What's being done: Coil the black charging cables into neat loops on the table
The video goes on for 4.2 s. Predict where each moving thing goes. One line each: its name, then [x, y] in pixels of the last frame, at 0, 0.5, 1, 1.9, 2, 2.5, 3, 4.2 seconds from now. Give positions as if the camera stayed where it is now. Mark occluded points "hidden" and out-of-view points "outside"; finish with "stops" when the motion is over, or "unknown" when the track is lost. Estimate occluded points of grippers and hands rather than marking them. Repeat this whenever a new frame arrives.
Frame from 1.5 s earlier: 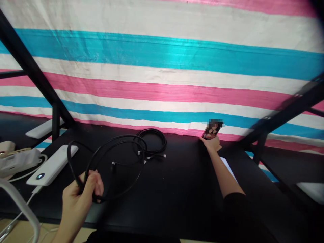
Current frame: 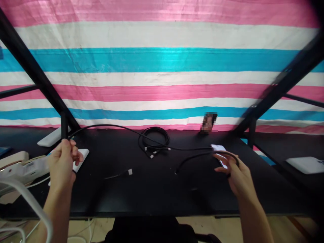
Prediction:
long black charging cable: [152, 141] [148, 143] [143, 145] [139, 159] [139, 157] [155, 136] [160, 128] [165, 125]

